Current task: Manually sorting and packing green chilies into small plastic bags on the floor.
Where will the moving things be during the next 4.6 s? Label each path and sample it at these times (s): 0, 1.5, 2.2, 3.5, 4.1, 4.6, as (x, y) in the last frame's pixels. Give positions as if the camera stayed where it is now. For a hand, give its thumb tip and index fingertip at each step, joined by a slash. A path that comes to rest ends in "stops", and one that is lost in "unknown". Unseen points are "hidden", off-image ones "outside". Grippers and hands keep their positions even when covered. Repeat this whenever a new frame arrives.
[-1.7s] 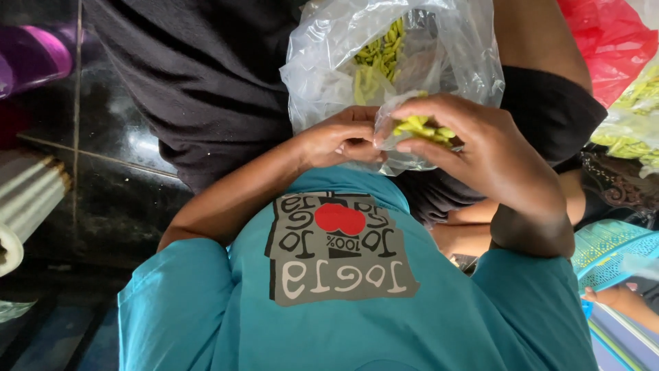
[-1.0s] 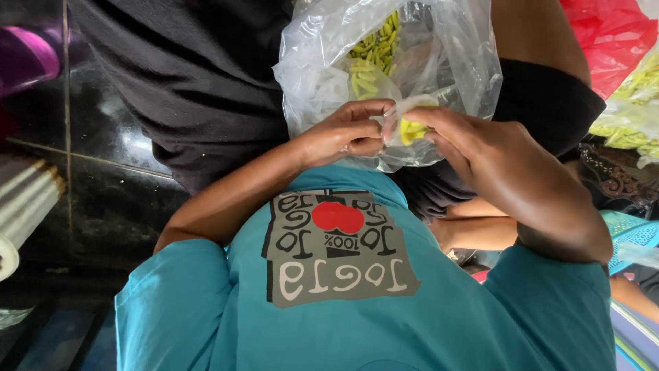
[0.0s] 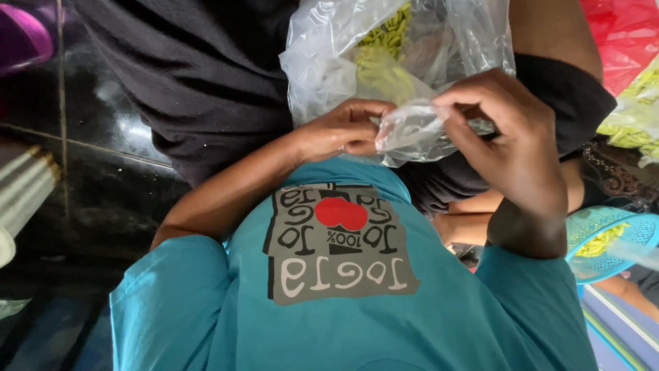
small clear plastic bag: (393, 97) (392, 106) (392, 101) (397, 99) (397, 111) (399, 108)
handful of green chilies: hidden (440, 45) (431, 128) hidden hidden hidden
left hand: (389, 138)/(391, 141) (384, 147)/(397, 151) (388, 138)/(402, 139) (383, 141)/(391, 138) (390, 166)/(416, 158) (390, 159)/(400, 164)
right hand: (442, 104)/(436, 102) (427, 60)/(427, 35) (426, 137)/(423, 113) (390, 135)/(389, 129) (400, 41)/(391, 23) (370, 57)/(375, 29)

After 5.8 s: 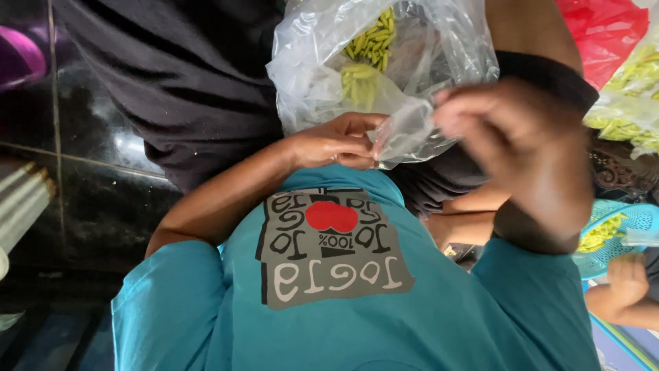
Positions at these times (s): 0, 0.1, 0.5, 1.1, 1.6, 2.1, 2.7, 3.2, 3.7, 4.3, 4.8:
small clear plastic bag: (379, 103) (378, 108) (382, 112) (383, 106) (379, 104) (385, 107) (387, 114) (385, 113) (384, 107) (392, 102) (402, 107)
handful of green chilies: hidden hidden (365, 52) (434, 48) (410, 129) hidden hidden hidden hidden hidden hidden
handful of green chilies: hidden hidden hidden hidden hidden hidden (375, 41) (421, 43) (435, 143) hidden hidden
left hand: (379, 154)/(404, 145) (375, 162)/(405, 151) (375, 164)/(385, 169) (375, 156)/(403, 148) (380, 147)/(405, 138) (379, 160)/(408, 149) (379, 167)/(408, 163) (375, 166)/(402, 162) (377, 156)/(410, 136) (383, 149)/(386, 147) (375, 155)/(402, 141)
right hand: (452, 111)/(443, 117) (451, 57)/(442, 69) (354, 63)/(360, 48) (420, 65)/(419, 44) (424, 148)/(404, 132) (440, 52)/(428, 44) (373, 52)/(376, 31) (405, 53)/(405, 32) (418, 161)/(415, 136) (433, 133)/(431, 97) (426, 154)/(429, 111)

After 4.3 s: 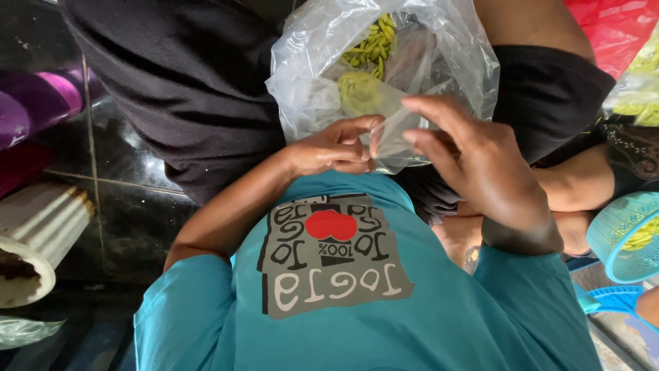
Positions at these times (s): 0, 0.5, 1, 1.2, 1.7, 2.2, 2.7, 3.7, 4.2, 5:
small clear plastic bag: (375, 111) (383, 115) (393, 119) (399, 119) (395, 119) (416, 122) (398, 125) (410, 135) (410, 140) (407, 150)
left hand: (370, 157)/(372, 155) (367, 162)/(393, 147) (365, 167)/(367, 170) (362, 161)/(356, 165) (338, 155)/(345, 164) (348, 164)/(364, 166) (339, 159)/(360, 153) (368, 171)/(396, 167) (388, 172)/(397, 166) (365, 166)/(369, 165)
right hand: (413, 138)/(408, 103) (406, 160)/(401, 118) (417, 146)/(404, 137) (420, 151)/(414, 137) (403, 162)/(404, 153) (432, 165)/(435, 160) (412, 158)/(406, 152) (417, 174)/(411, 165) (405, 215)/(388, 217) (499, 138)/(500, 136)

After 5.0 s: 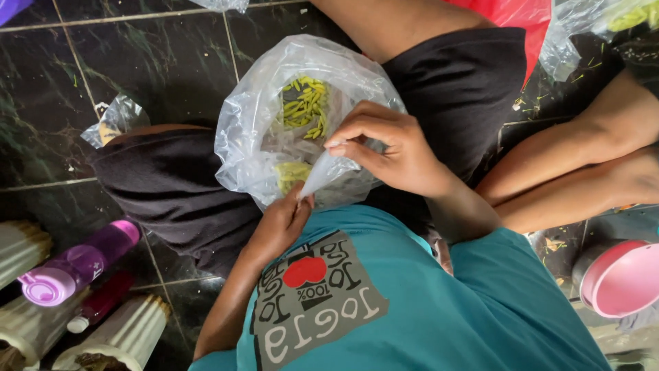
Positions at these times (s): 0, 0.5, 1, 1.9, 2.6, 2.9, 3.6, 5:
small clear plastic bag: (307, 179) (308, 183) (312, 186) (301, 198) (297, 202) (255, 183) (358, 235) (277, 186)
left hand: (308, 202)/(314, 200) (298, 202)/(305, 188) (304, 205)/(307, 182) (315, 222)/(320, 196) (302, 234)/(305, 212) (267, 210)/(267, 201) (322, 263)/(331, 255) (283, 206)/(301, 191)
right hand: (327, 147)/(326, 145) (463, 73)/(434, 25) (626, 32)/(658, 42) (341, 199)/(348, 219) (348, 198)/(348, 222) (318, 194)/(317, 209) (325, 219)/(311, 235) (297, 210)/(298, 196)

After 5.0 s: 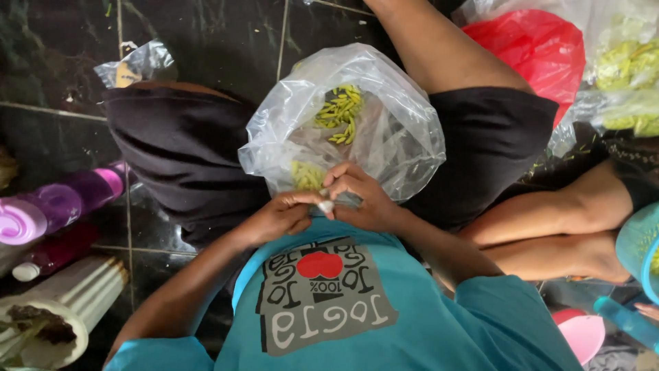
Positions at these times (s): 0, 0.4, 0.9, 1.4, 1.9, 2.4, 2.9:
small clear plastic bag: (312, 183) (328, 179) (316, 178) (306, 165) (325, 165) (326, 161) (339, 163)
left hand: (313, 205)/(337, 195) (312, 207)/(329, 194) (313, 200)/(321, 215) (316, 183)/(322, 206) (309, 188)/(315, 199) (310, 185)/(318, 186) (320, 181)/(323, 191)
right hand: (323, 212)/(330, 199) (327, 197)/(336, 198) (319, 191)/(335, 166) (319, 184)/(315, 177) (317, 202)/(321, 199) (320, 196)/(316, 194) (348, 192)/(338, 190)

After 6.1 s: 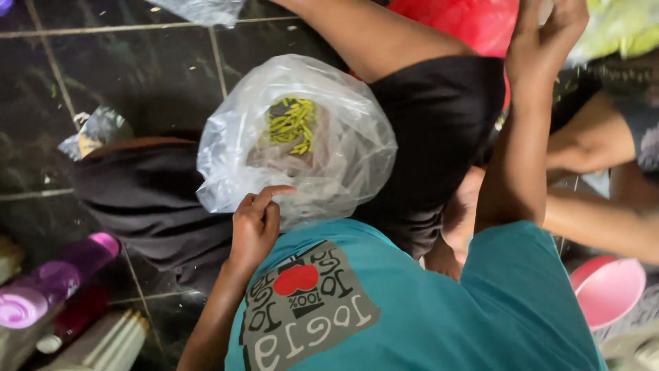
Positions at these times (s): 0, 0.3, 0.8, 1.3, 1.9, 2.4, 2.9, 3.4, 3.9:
small clear plastic bag: (545, 10) (386, 42) (245, 134) (200, 140) (191, 190) (219, 184) (189, 203) (220, 199) (203, 202)
left hand: (272, 202)/(290, 189) (245, 207)/(264, 190) (244, 210)/(240, 190) (203, 203)/(221, 193) (262, 207)/(255, 196) (251, 222)/(257, 232) (253, 221)/(266, 236) (255, 227)/(260, 237) (253, 227)/(259, 237)
right hand: outside/(533, 1) (429, 18)/(406, 10) (257, 113)/(244, 113) (229, 202)/(192, 162) (268, 191)/(263, 187) (274, 211)/(261, 192) (256, 192)/(247, 191) (279, 218)/(242, 191) (265, 226)/(243, 198)

